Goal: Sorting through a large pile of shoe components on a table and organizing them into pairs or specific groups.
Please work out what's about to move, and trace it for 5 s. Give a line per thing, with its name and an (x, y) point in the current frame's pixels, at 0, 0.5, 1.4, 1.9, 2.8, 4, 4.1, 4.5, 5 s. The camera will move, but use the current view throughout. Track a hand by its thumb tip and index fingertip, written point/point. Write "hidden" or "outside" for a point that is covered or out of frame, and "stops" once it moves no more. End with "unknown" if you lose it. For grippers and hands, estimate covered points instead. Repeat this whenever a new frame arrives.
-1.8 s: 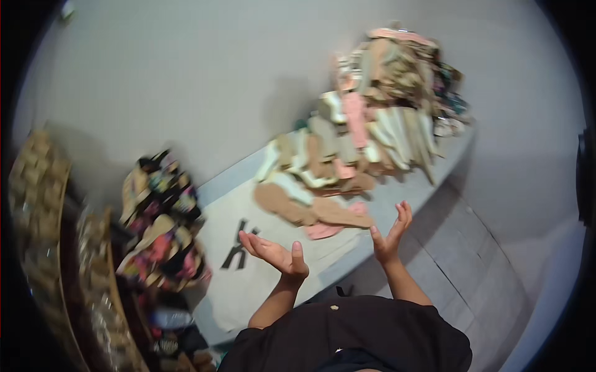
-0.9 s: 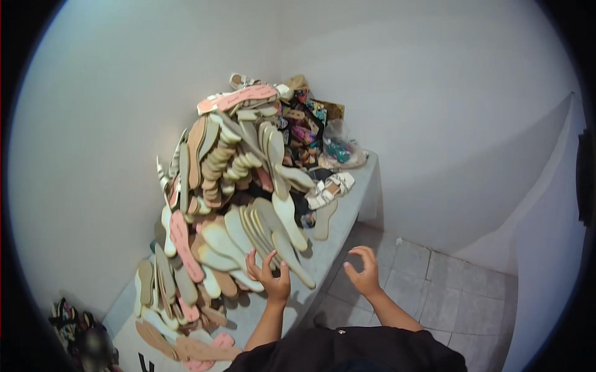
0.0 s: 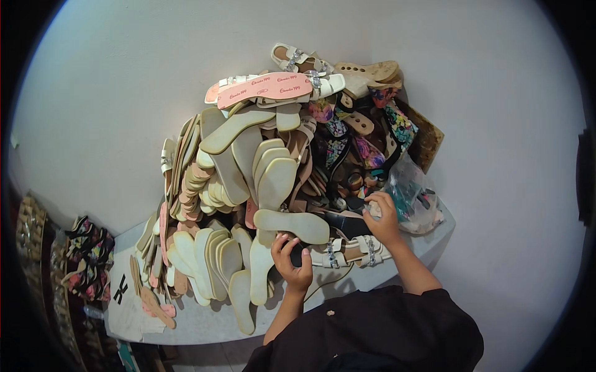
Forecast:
pink floral wooden wedge sole with holes: (322, 110) (322, 110) (356, 108) (382, 115) (342, 217) (333, 221) (332, 221) (336, 220) (328, 224)
black-trimmed floral wedge sole: (335, 147) (335, 147) (335, 147) (335, 147) (335, 147) (365, 116) (367, 117) (365, 193) (360, 196)
pink insole with red lettering: (264, 89) (264, 89) (264, 130) (263, 134) (274, 138) stops
left hand: (304, 252)/(296, 241) (314, 216)/(306, 205) (340, 170)/(333, 147) (321, 162)/(318, 136) (342, 237)/(332, 230) (344, 252)/(316, 243) (343, 252)/(314, 243) (344, 253)/(327, 246) (334, 260)/(320, 260)
right hand: (366, 212)/(368, 202) (345, 136)/(350, 123) (358, 125)/(370, 113) (391, 130)/(403, 121) (356, 258)/(342, 250) (375, 114)/(390, 100) (377, 127)/(393, 110) (374, 220)/(389, 201) (369, 227)/(376, 206)

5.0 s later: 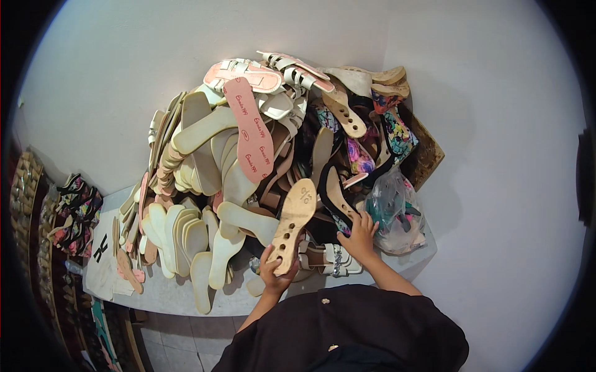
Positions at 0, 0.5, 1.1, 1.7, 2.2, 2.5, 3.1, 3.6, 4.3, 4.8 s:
pink floral wooden wedge sole with holes: (292, 225) (290, 218) (292, 215) (224, 255) (137, 334) (133, 346) (93, 302) (91, 236) (102, 214) (101, 213)
black-trimmed floral wedge sole: (337, 200) (341, 215) stops
orange floral wooden heel sole without holes: (387, 97) (388, 92) (389, 162) (272, 237) (152, 295) (124, 322) (93, 274) (93, 231) (105, 217) (103, 211)
left hand: (295, 262)/(277, 260) (297, 255)/(280, 252) (298, 251)/(281, 249) (251, 292)/(230, 298) (155, 355)/(135, 351) (141, 361)/(118, 346) (101, 307)/(95, 308) (98, 248)/(92, 248) (111, 225)/(104, 224) (110, 227)/(103, 225)
right hand: (339, 234)/(351, 214) (373, 105)/(388, 88) (398, 187)/(415, 170) (284, 277)/(299, 265) (196, 313)/(185, 292) (149, 319)/(132, 297) (110, 278)/(103, 259) (102, 241)/(103, 229) (110, 232)/(114, 225) (106, 227)/(111, 217)

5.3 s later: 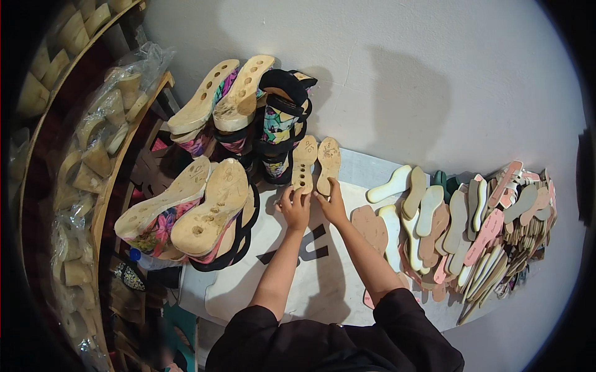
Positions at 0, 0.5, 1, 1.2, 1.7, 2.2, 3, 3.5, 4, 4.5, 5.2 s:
black-trimmed floral wedge sole: (520, 274) (520, 274) (520, 274) (520, 274) (520, 274) (520, 274) (520, 274) (514, 271) (513, 272) (520, 275) (489, 326)
black-trimmed floral wedge sole: (541, 241) (541, 241) (541, 241) (541, 241) (541, 241) (541, 241) (541, 241) (541, 234) (543, 239) (527, 271) (499, 314)
left hand: (311, 197)/(303, 189) (318, 243)/(311, 232) (346, 278)/(343, 268) (395, 297)/(394, 289) (468, 326)/(477, 320) (498, 305)/(504, 298) (512, 283)/(517, 275) (509, 277)/(512, 262) (510, 274)/(513, 261) (517, 275)/(520, 264) (485, 328)/(485, 326)
right hand: (317, 193)/(332, 177) (341, 238)/(360, 213) (424, 298)/(435, 289) (452, 320)/(463, 314) (475, 351)/(481, 348) (496, 328)/(500, 325) (528, 268)/(533, 262) (536, 242)/(544, 235) (543, 252)/(542, 246) (530, 277)/(530, 269) (506, 316)/(500, 308)

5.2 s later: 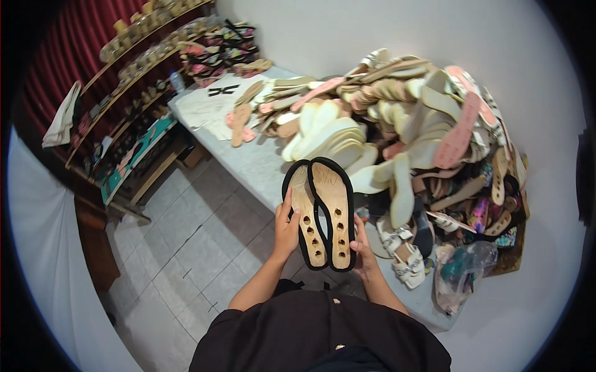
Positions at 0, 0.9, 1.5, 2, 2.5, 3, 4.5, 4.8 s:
black-trimmed floral wedge sole: (305, 214) (198, 168) (211, 120) (229, 105) (219, 101) (217, 103) (229, 107) (230, 104)
black-trimmed floral wedge sole: (334, 212) (209, 154) (215, 106) (233, 96) (229, 94) (232, 92) (242, 53) (238, 49)
left hand: (298, 213)/(289, 189) (187, 170)/(183, 166) (203, 117)/(204, 113) (222, 103)/(221, 98) (227, 93)/(236, 87) (229, 103)/(241, 94) (241, 71)/(246, 65) (226, 78)/(235, 67)
right hand: (357, 239)/(350, 216) (224, 170)/(213, 173) (213, 125)/(222, 119) (231, 110)/(237, 109) (235, 109)/(242, 107) (213, 119)/(218, 105) (221, 109)/(222, 104) (221, 106)/(223, 101)

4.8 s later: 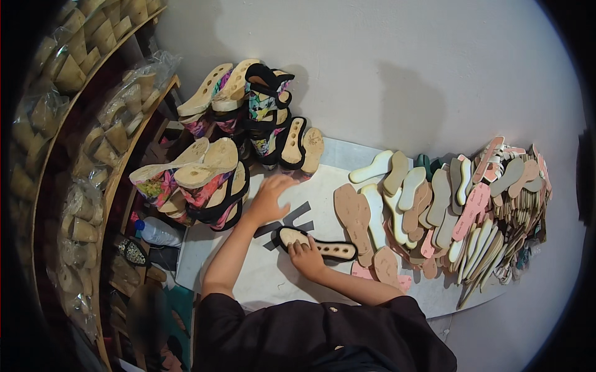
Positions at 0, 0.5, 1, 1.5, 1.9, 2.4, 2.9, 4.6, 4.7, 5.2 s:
black-trimmed floral wedge sole: (317, 246) (331, 215) (322, 150) (314, 145) stops
left hand: (288, 210)/(296, 183) (322, 235)/(322, 220) (304, 182)/(304, 152) (290, 171)/(294, 165) (290, 179)/(292, 166) (318, 243)/(319, 232) (425, 287)/(429, 281) (516, 262)/(520, 259) (519, 257)/(523, 253) (527, 223)/(533, 214)
right hand: (296, 254)/(292, 243) (333, 242)/(327, 222) (340, 178)/(334, 170) (324, 171)/(321, 168) (316, 198)/(322, 168) (399, 268)/(405, 258) (458, 313)/(465, 307) (526, 262)/(527, 257) (533, 252)/(534, 247) (541, 211)/(543, 207)

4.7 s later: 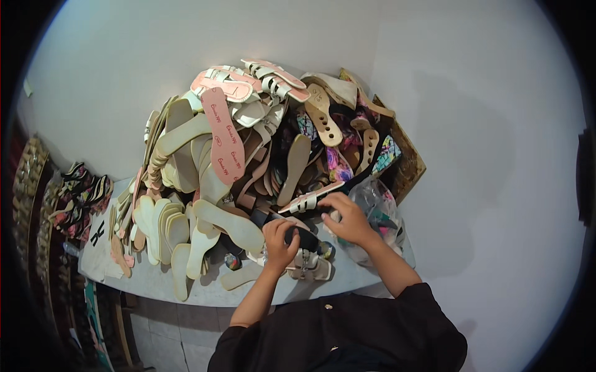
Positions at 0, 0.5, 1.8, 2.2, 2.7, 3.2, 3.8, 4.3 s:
purple floral wooden wedge sole with holes: (321, 114) (325, 112) (300, 156) (218, 225) (135, 308) (105, 313) (75, 266) (84, 257)
cream-sided wooden wedge sole with holes: (336, 89) (336, 89) (358, 118) (295, 183) (170, 285) (130, 293) (92, 255) (90, 242)
left hand: (295, 232)/(292, 224) (329, 164)/(328, 142) (295, 215)/(305, 193) (244, 271)/(246, 259) (183, 331)/(171, 320) (145, 330)/(131, 320) (100, 275)/(90, 264) (107, 258)/(102, 250)
right hand: (326, 217)/(324, 204) (371, 125)/(365, 115) (383, 157)/(398, 130) (340, 207)/(343, 167) (211, 310)/(200, 273) (156, 311)/(147, 282) (104, 267)/(101, 247) (97, 239)/(95, 228)

